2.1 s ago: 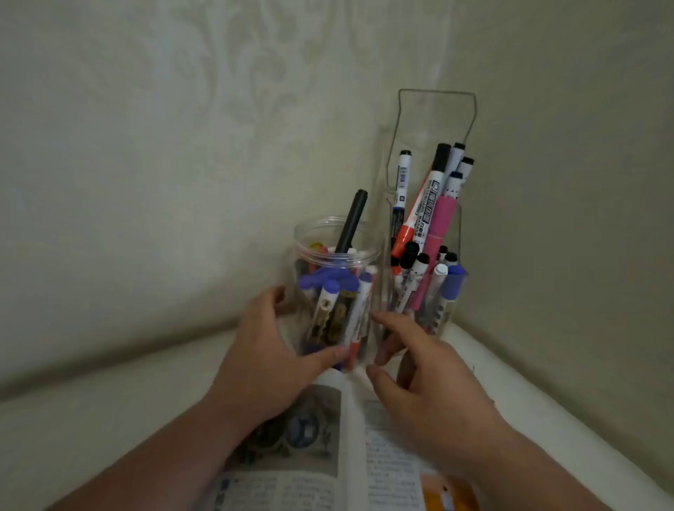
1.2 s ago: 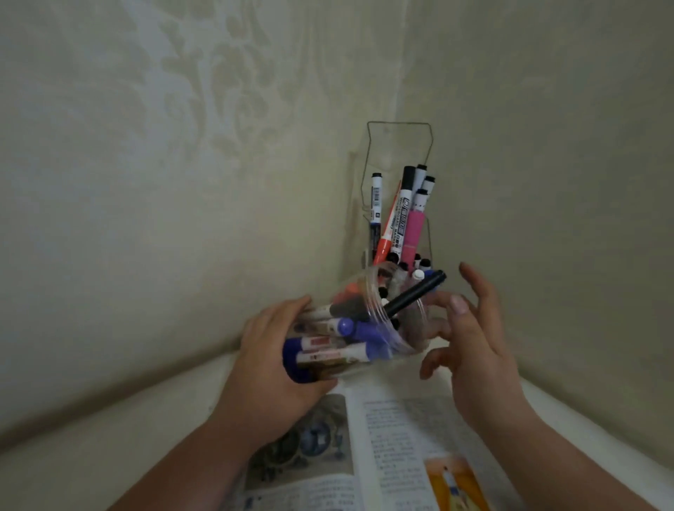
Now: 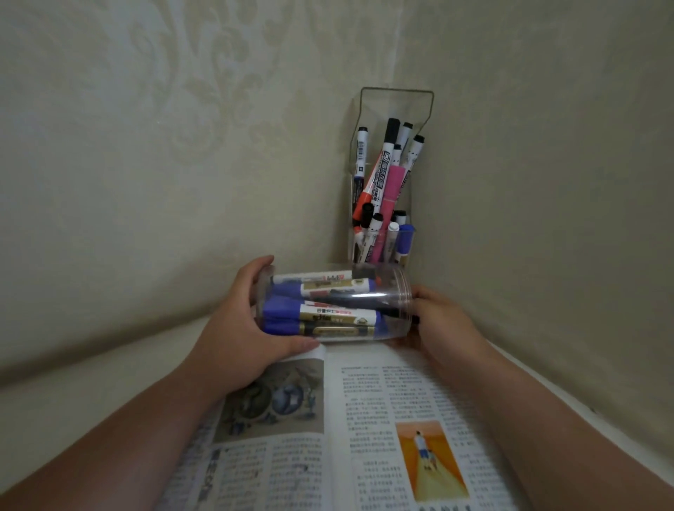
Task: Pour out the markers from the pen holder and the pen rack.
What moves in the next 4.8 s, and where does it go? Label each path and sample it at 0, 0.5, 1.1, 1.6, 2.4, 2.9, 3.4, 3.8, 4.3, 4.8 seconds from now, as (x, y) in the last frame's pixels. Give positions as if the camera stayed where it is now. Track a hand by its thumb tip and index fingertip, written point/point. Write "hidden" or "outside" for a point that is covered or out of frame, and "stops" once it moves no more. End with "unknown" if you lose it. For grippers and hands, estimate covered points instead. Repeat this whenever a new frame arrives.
clear round plastic jar: (335, 303) (328, 299) (315, 284) (306, 278) (271, 250) (312, 268) (316, 259) (313, 262) (324, 265) (285, 217)
white and gold marker with blue cap: hidden hidden hidden (375, 326) (357, 343) (354, 353) stops
all-black marker: (374, 306) (378, 307) (383, 310) (392, 316) (373, 327) (381, 330) stops
left hand: (317, 349)/(278, 254) (303, 324)/(254, 245) (286, 280)/(253, 256) (271, 273)/(252, 254) (223, 251)/(197, 256) (271, 281)/(236, 268) (298, 300)/(257, 229) (292, 281)/(274, 243) (319, 287)/(316, 261) (311, 277)/(260, 231)
right hand: (399, 303)/(384, 296) (381, 323)/(374, 307) (390, 321)/(389, 308) (396, 321)/(381, 280) (376, 345)/(377, 281) (348, 357)/(382, 265) (354, 323)/(369, 286) (349, 326)/(361, 286) (344, 326)/(387, 253) (346, 322)/(376, 268)

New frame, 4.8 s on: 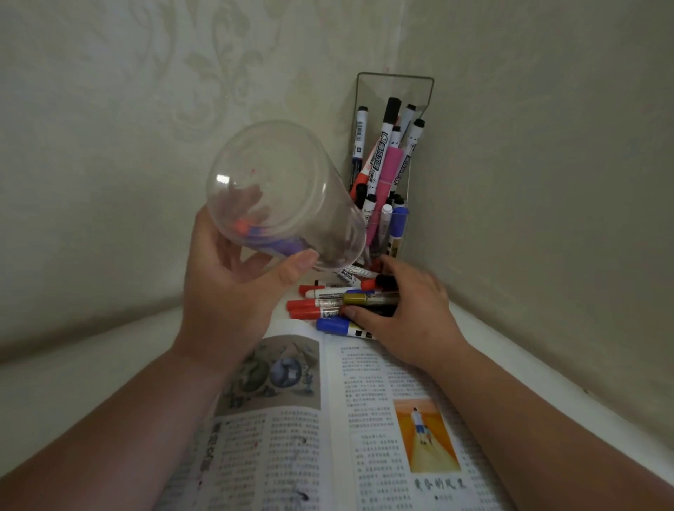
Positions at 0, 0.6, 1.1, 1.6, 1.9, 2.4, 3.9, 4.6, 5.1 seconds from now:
clear round plastic jar: (286, 197) (293, 218) (267, 216) (245, 193) (302, 240) (316, 261) outside hidden hidden
left hand: (312, 256)/(261, 211) (316, 272)/(256, 198) (280, 230)/(233, 208) (275, 246)/(198, 186) (317, 291)/(262, 208) (340, 309)/(325, 224) outside (326, 310)/(327, 314) (303, 319)/(308, 316)
right hand: (346, 304)/(376, 252) (346, 306)/(371, 258) (344, 304)/(365, 255) (344, 304)/(362, 254) (335, 325)/(356, 267) (352, 309)/(384, 218) outside (381, 208)/(403, 180) (360, 163)/(397, 166)

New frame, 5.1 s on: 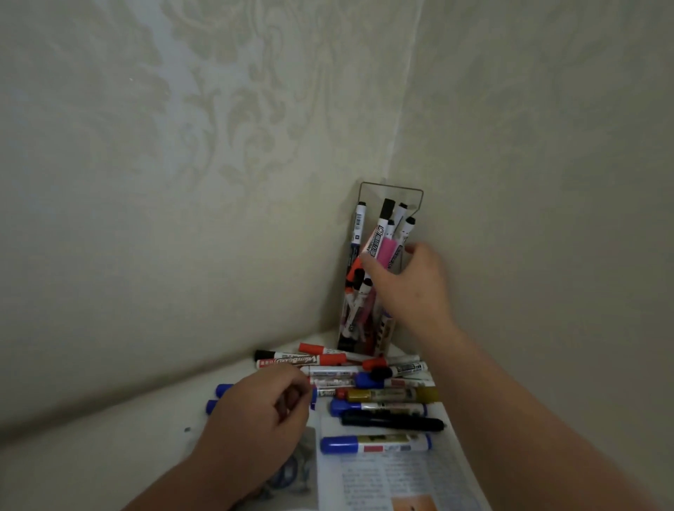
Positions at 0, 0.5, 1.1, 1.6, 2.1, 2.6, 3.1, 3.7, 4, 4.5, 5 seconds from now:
clear acrylic pen rack: (379, 269) (379, 269) (379, 269) (379, 269) (376, 272) (375, 264) (376, 268) (374, 268) (374, 265) (375, 272) (377, 252)
bunch of white and pink markers: (381, 248) (377, 242) (369, 242) (377, 242) (416, 246) (429, 301) (408, 334) (388, 347) (366, 366) stops
left hand: (304, 404)/(311, 404) (320, 399)/(324, 401) (320, 401)/(325, 403) (343, 346)/(347, 315) (367, 215)/(355, 173) (371, 214)/(369, 231) (390, 281)/(398, 234) (399, 283)/(402, 248) (399, 246)/(401, 237) (357, 225)/(361, 229) (308, 284)/(323, 299)
right hand: (360, 254)/(392, 255) (343, 240)/(380, 241) (350, 243)/(357, 227) (361, 236)/(366, 241) (392, 230)/(398, 234) (422, 269)/(433, 274) (393, 311)/(394, 321) (398, 330)/(446, 297) (390, 326)/(406, 296) (350, 279)/(387, 244) (362, 232)/(403, 220)

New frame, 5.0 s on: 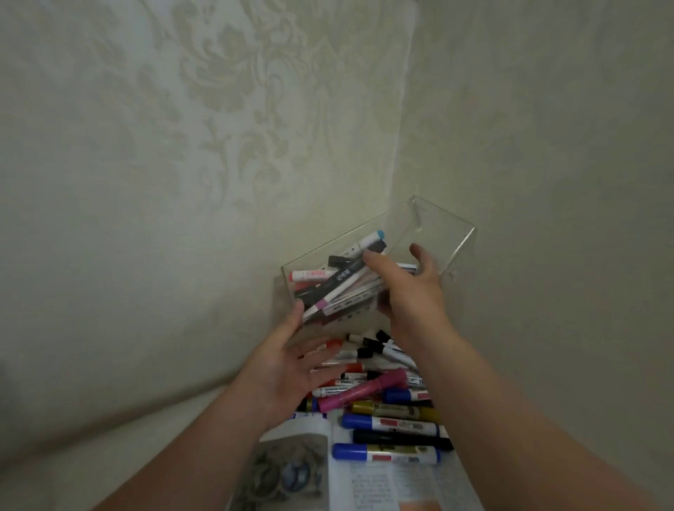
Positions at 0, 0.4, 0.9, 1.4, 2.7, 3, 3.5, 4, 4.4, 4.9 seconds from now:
clear acrylic pen rack: (379, 269) (350, 298) (332, 330) (315, 326) (275, 284) (287, 293) (317, 311) (341, 302) (334, 309) (193, 303)
thin white pen with pink band: (339, 292) hidden hidden hidden (299, 382) (299, 382) (299, 382) (299, 382) (299, 382) (242, 480)
left hand: (313, 303)/(329, 315) (283, 323)/(290, 314) (273, 352)/(256, 311) (268, 342)/(232, 306) (247, 307)/(192, 307) (237, 311)/(207, 324) (277, 344)/(271, 333) (303, 362)/(288, 330) (251, 485)/(233, 451) (237, 483)/(247, 452)
right hand: (360, 254)/(402, 238) (402, 273)/(385, 277) (375, 323)/(367, 337) (361, 336)/(365, 364) (354, 347)/(360, 342) (374, 343)/(369, 339) (342, 348)/(361, 317) (359, 327)/(363, 291) (338, 325)/(351, 301) (184, 321)/(236, 290)

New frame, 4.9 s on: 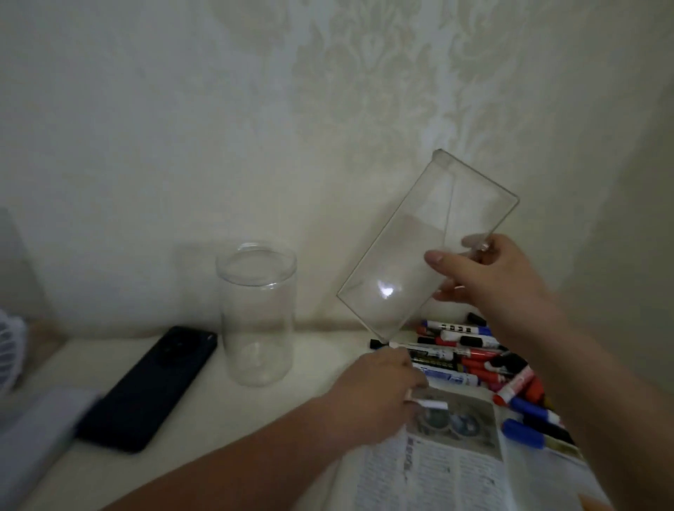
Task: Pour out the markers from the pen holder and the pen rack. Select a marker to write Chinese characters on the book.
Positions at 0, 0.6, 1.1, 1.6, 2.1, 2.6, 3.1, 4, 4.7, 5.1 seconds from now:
clear acrylic pen rack: (428, 245) (389, 264) outside outside outside hidden hidden hidden hidden hidden
white and gold marker with blue cap: (546, 443) (546, 443) (546, 443) (546, 443) (546, 443) (546, 443) (546, 448) (553, 411) (534, 426) (527, 411)
thin white pen with pink band: (421, 402) hidden hidden hidden hidden (392, 377) stops
left hand: (424, 401)/(428, 382) (386, 325)/(350, 249) outside outside outside (325, 278)/(320, 289) (496, 399)/(488, 389) (527, 480)/(514, 417) (537, 426)/(532, 407) (515, 410)/(533, 392)
right hand: (428, 256)/(455, 244) (380, 286)/(422, 245) outside outside outside (336, 230)/(342, 233) (562, 427)/(570, 423) (555, 413)/(567, 410) (549, 433)/(531, 420) (538, 422)/(545, 403)

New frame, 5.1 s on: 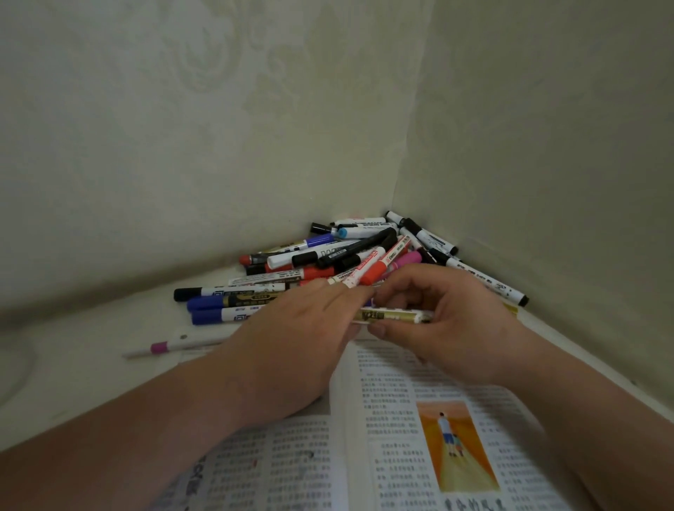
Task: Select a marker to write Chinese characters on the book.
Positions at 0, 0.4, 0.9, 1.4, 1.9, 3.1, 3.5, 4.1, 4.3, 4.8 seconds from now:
white and gold marker with blue cap: (374, 315) (384, 302) (455, 284) (420, 288) (416, 301) (397, 299) stops
left hand: (350, 324)/(367, 296) (372, 313)/(379, 289) (382, 406)/(377, 320) (366, 412)/(349, 315) (377, 393)/(352, 313) (380, 391)/(356, 306) stops
right hand: (371, 330)/(374, 306) (382, 313)/(375, 296) (444, 268)/(452, 282) (406, 261)/(426, 282) (388, 317)/(380, 307) (367, 317)/(373, 321) (367, 328)/(373, 331) (363, 326)/(364, 324) (362, 321)/(365, 324) (368, 321)/(371, 328)

